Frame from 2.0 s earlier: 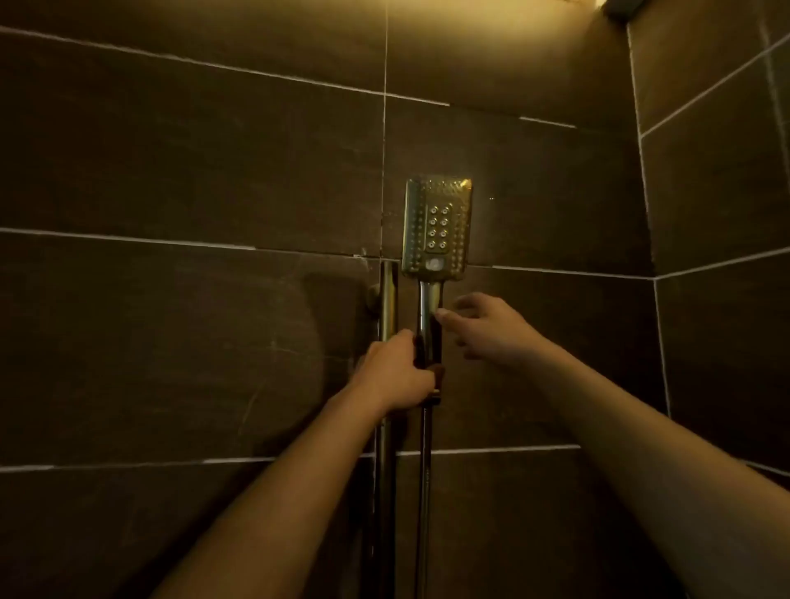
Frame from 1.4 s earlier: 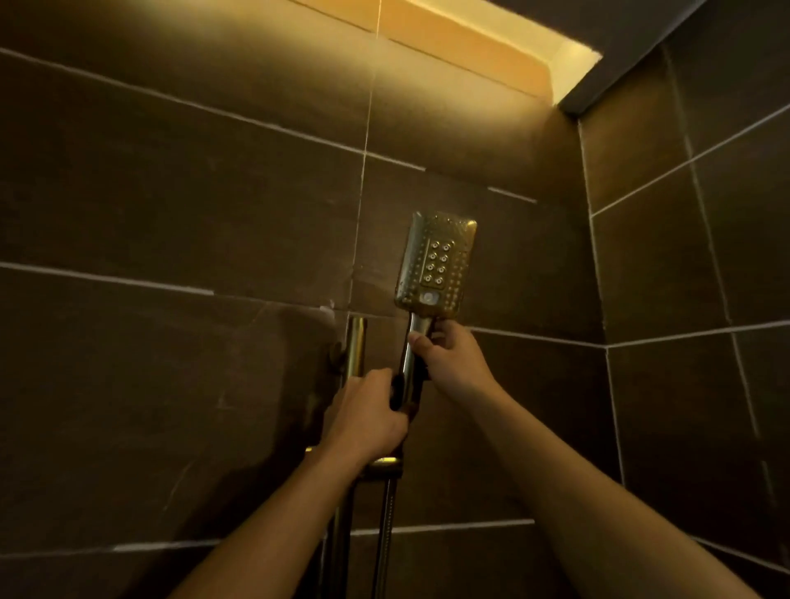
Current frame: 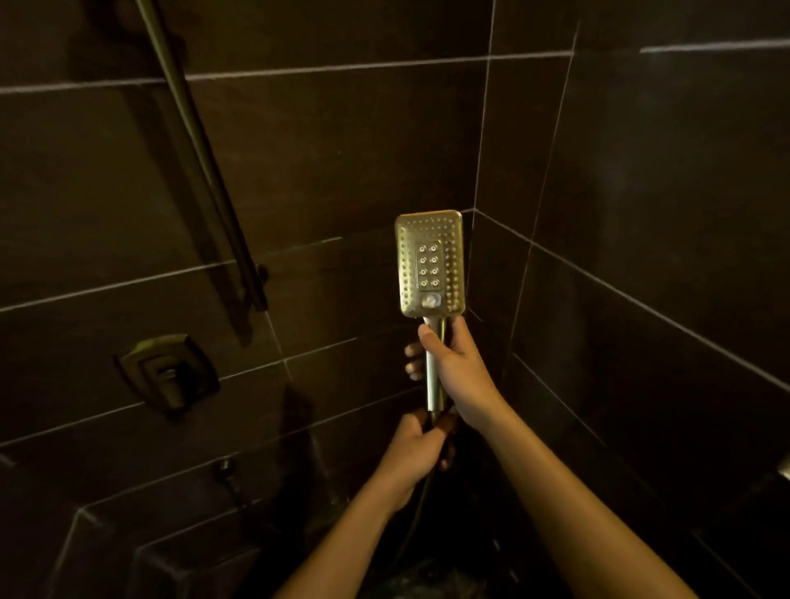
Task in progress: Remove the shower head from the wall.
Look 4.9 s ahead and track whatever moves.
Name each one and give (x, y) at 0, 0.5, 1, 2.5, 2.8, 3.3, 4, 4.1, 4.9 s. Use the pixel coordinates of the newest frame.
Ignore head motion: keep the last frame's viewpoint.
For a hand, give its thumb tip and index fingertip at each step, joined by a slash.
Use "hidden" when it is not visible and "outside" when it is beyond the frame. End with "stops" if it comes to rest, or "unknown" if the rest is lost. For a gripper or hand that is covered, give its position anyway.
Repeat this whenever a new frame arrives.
rectangular metal shower head: (431, 294) (370, 350) (339, 330) (320, 308) (339, 306) (351, 303) (324, 302) (327, 303) (353, 304)
flexible metal shower hose: (417, 513) (379, 541) (340, 570) (325, 532) (332, 532) (335, 533) (338, 534) (331, 532) (326, 544)
right hand: (422, 330)/(424, 308) (348, 371)/(353, 393) (298, 360)/(303, 365) (331, 349)/(313, 340) (340, 342)/(320, 341) (329, 333)/(323, 328) (313, 341)/(313, 343) (323, 342)/(313, 335) (315, 345)/(322, 341)

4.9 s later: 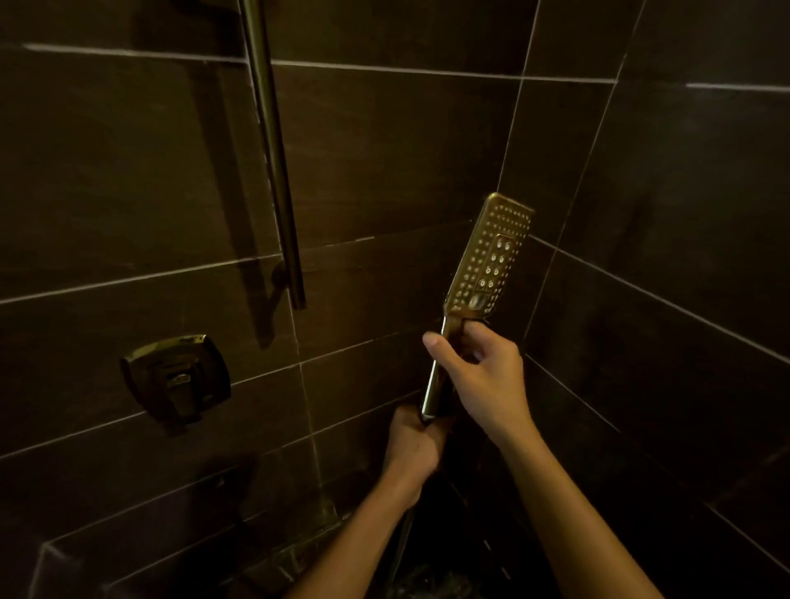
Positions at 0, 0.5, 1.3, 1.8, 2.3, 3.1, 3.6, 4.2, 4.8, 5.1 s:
rectangular metal shower head: (473, 294) (468, 294) (433, 297) (442, 301) (462, 299) (429, 289) (419, 292) (438, 285) (445, 290) (439, 280)
flexible metal shower hose: (402, 543) hidden hidden (403, 533) (407, 528) (413, 520) (402, 514) (410, 505) (408, 500) (406, 497)
left hand: (452, 411)/(428, 405) (450, 403)/(426, 400) (453, 397)/(436, 406) (458, 411)/(436, 417) (440, 406)/(432, 420) (454, 404)/(436, 402) (447, 392)/(425, 403) (457, 411)/(431, 426) (445, 396)/(424, 397) (451, 403)/(437, 401)
right hand: (431, 335)/(431, 332) (448, 328)/(427, 327) (420, 349)/(416, 339) (443, 339)/(423, 324) (418, 334)/(422, 334) (422, 325)/(412, 324) (412, 338)/(410, 316) (434, 332)/(417, 315) (419, 331)/(408, 313) (426, 328)/(415, 300)

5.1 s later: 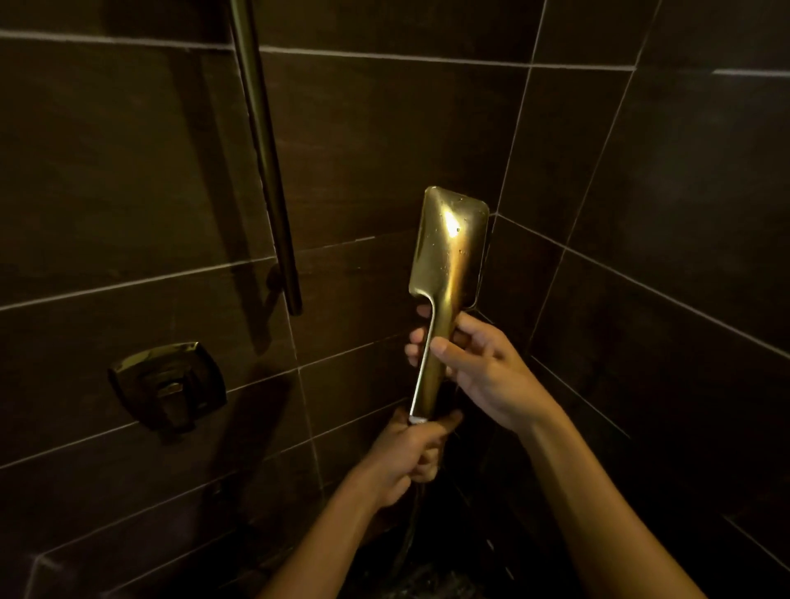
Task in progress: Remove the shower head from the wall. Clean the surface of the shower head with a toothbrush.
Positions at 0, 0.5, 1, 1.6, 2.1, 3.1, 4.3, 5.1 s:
rectangular metal shower head: (446, 289) (441, 292) (446, 276) (478, 243) (473, 241) hidden hidden (694, 306)
flexible metal shower hose: (412, 525) (398, 529) (391, 518) (356, 482) (358, 391) hidden (306, 265) (306, 265)
left hand: (460, 422)/(443, 418) (464, 423)/(466, 415) (452, 385)/(429, 387) (441, 351)/(432, 374) (412, 283)/(418, 270) unknown
right hand: (433, 344)/(420, 311) (423, 324)/(429, 315) (427, 311)/(419, 298) (454, 277)/(443, 272) (457, 270)/(448, 266) unknown

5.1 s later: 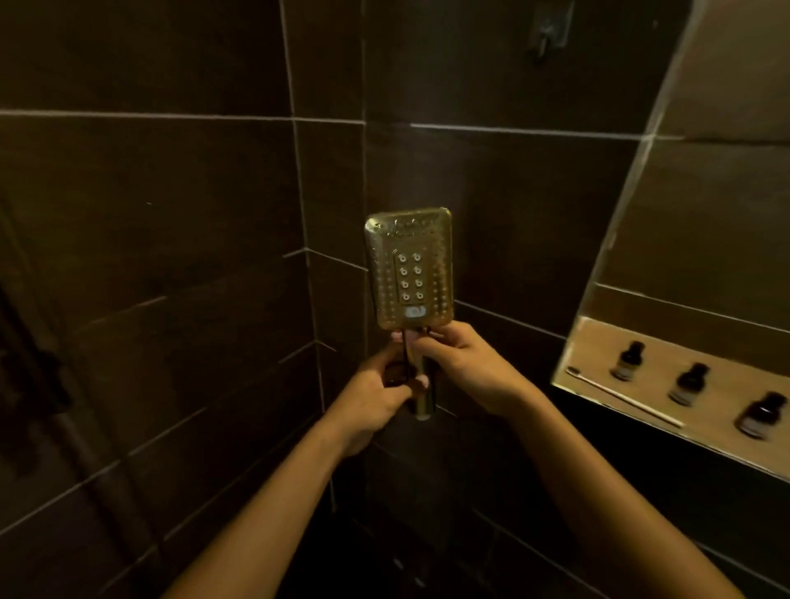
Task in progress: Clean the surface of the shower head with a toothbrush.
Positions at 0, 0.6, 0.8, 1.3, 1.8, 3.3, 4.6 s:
rectangular metal shower head: (413, 304) (510, 354) (501, 358) (405, 371) (289, 462) (241, 500) (233, 505)
white toothbrush: (623, 396) (623, 393) (625, 394) (548, 381) (300, 450) (249, 505) (255, 458)
left hand: (426, 380)/(425, 345) (513, 424)/(507, 402) (502, 425)/(494, 400) (412, 432)/(408, 415) (283, 505)/(289, 514) (230, 544)/(236, 556) (220, 548)/(226, 565)
right hand: (414, 337)/(395, 329) (627, 402)/(625, 389) (629, 402)/(621, 392) (549, 389)/(541, 381) (319, 451)/(310, 456) (272, 502)/(275, 513) (281, 456)/(280, 468)

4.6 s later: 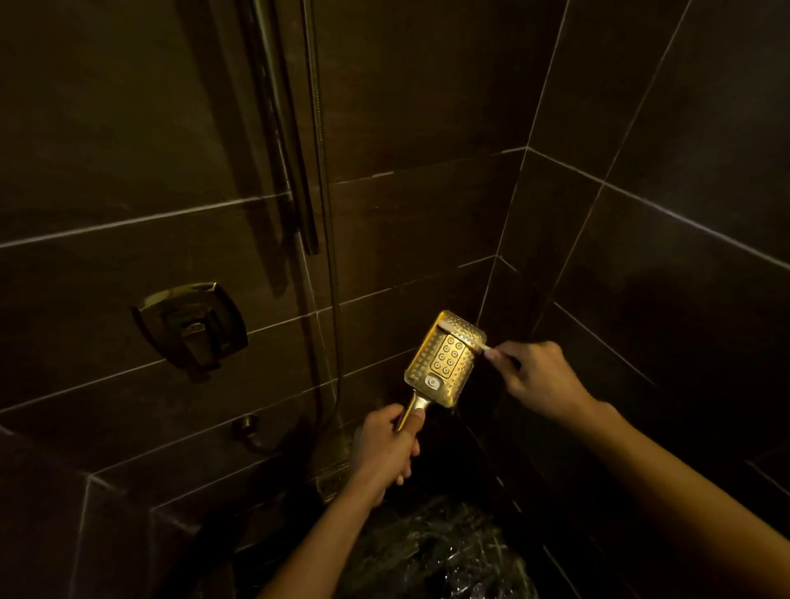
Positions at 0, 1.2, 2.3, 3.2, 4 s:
white toothbrush: (486, 350) (473, 378) (504, 342) (505, 362) (524, 345)
right hand: (488, 355)/(484, 366) (476, 383)/(471, 390) (505, 345)/(503, 357) (506, 366)/(503, 376) (521, 353)/(517, 363)

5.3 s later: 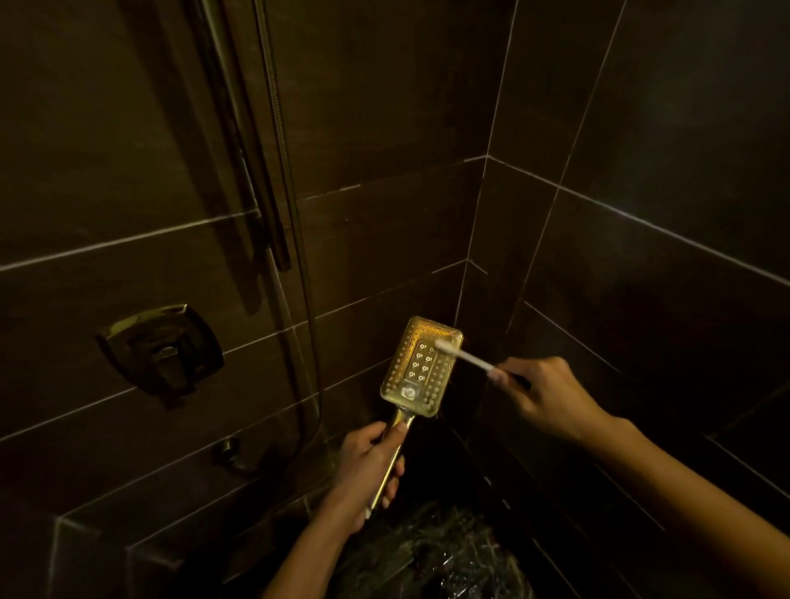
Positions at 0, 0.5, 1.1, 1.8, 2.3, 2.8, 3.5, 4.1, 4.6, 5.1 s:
rectangular metal shower head: (410, 390) (407, 394) (407, 394) (408, 399) (417, 390) (418, 388) stops
white toothbrush: (491, 368) (478, 416) (483, 412) (490, 396) (485, 420) (478, 408) (510, 356) (502, 378) (487, 385) (491, 374)
left hand: (404, 424)/(407, 445) (404, 429)/(405, 448) (406, 431)/(406, 450) (407, 437)/(405, 457) (414, 426)/(416, 448) (415, 421)/(418, 439) stops
right hand: (491, 376)/(490, 389) (479, 420)/(483, 431) (483, 418)/(485, 432) (492, 401)/(490, 410) (487, 424)/(492, 441) (481, 409)/(483, 419) (510, 364)/(507, 374) (505, 381)/(504, 392) (490, 386)/(489, 395) (492, 382)/(490, 393)

